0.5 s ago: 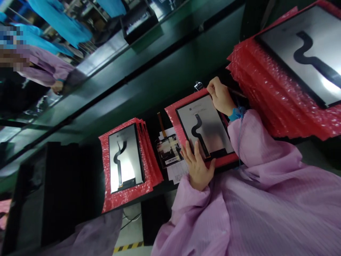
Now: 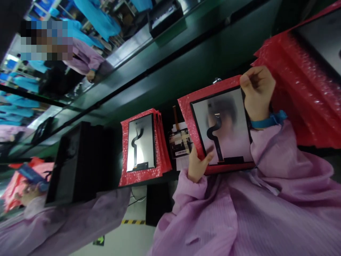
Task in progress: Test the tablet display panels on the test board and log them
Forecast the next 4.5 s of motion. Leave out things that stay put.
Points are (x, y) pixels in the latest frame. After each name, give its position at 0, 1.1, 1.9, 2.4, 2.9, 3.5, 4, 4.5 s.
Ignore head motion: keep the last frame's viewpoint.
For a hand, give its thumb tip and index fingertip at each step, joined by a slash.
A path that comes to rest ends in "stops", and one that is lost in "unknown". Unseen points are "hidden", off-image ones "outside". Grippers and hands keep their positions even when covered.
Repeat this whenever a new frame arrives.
tablet display panel on red bubble wrap: (221, 128) (139, 143) stops
tablet display panel on red bubble wrap: (325, 43) (325, 43) (325, 43) (325, 43) outside (227, 131) (217, 129) (215, 130)
left hand: (212, 149)/(203, 141) (126, 154)/(127, 158) (157, 173)/(135, 181) (233, 161)/(237, 150) (326, 104)/(302, 110) (215, 152)/(210, 140) (184, 140)/(185, 137) (177, 125)/(173, 114)
right hand: (240, 72)/(243, 79) (217, 92)/(214, 77) (221, 111)/(220, 95) (333, 130)/outside (293, 149)/(277, 142) (260, 146)/(259, 134) (237, 138)/(237, 129) (229, 135)/(223, 127)

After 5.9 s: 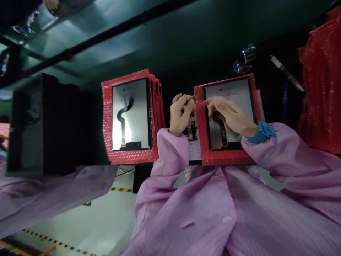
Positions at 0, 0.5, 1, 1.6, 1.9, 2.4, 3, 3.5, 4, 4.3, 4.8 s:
blue pen: (285, 102) (285, 102) (285, 102) (285, 102) (285, 102) (285, 102) (285, 102) (286, 104) (287, 107) (270, 140) outside
orange test board flex cable: hidden (200, 105) (202, 115) (203, 115) (203, 115) (204, 114) (204, 113) (199, 111) (197, 111) (192, 109) (192, 109)
right hand: (214, 101)/(211, 117) (212, 115)/(212, 123) (208, 116)/(211, 121) (208, 116)/(209, 121) (208, 117)/(209, 121) (209, 116)/(210, 120) (209, 116)/(210, 120) (224, 103)/(226, 95) (279, 119)/(277, 116) (247, 145)/(247, 146) (324, 140)/(323, 150)

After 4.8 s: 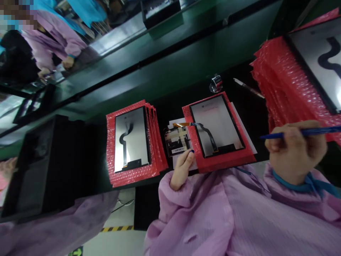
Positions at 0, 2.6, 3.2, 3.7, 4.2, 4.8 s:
blue pen: (301, 132) outside (238, 150) (242, 142) (249, 113) (249, 113)
left hand: (197, 152)/(196, 163) (212, 160)/(212, 160) (224, 164)/(223, 164) (214, 158)/(212, 156) (195, 149)/(186, 140) (205, 155)/(197, 142)
right hand: (270, 129)/(274, 137) outside/(340, 123) (218, 148)/(223, 158) (224, 142)/(229, 153) (248, 127)/(252, 117) (234, 141)/(235, 130)

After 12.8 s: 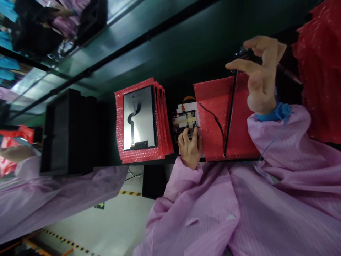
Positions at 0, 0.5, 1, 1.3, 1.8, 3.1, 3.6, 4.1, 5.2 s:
tablet display panel on red bubble wrap: (231, 114) (230, 114) (230, 114) (230, 114) (230, 114) (229, 114) (230, 115) (237, 107) (138, 118)
orange test board flex cable: (188, 98) (188, 98) (188, 98) (188, 98) (198, 116) (183, 96) stops
left hand: (200, 137)/(196, 128) (210, 145)/(209, 132) (206, 144)/(206, 127) (202, 135)/(205, 131) (197, 116)/(197, 121) (201, 127)/(188, 111) (227, 144)/(217, 123) (217, 135)/(187, 118) (124, 136)/(123, 135)

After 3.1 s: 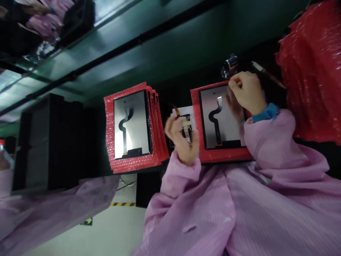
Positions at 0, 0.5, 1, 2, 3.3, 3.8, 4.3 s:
tablet display panel on red bubble wrap: (223, 117) (224, 118) (231, 111) (130, 124) (133, 133) stops
tablet display panel on red bubble wrap: outside outside outside outside outside outside (301, 111)
left hand: (196, 131)/(183, 116) (222, 146)/(212, 126) (212, 139)/(183, 123) (115, 143)/(113, 143) (333, 106)/(334, 83) (323, 100)/(335, 110) (260, 132)/(261, 129)
right hand: (227, 83)/(228, 86) (240, 73)/(236, 74) (279, 49)/(282, 34) (212, 100)/(214, 87) outside outside (340, 151)/outside

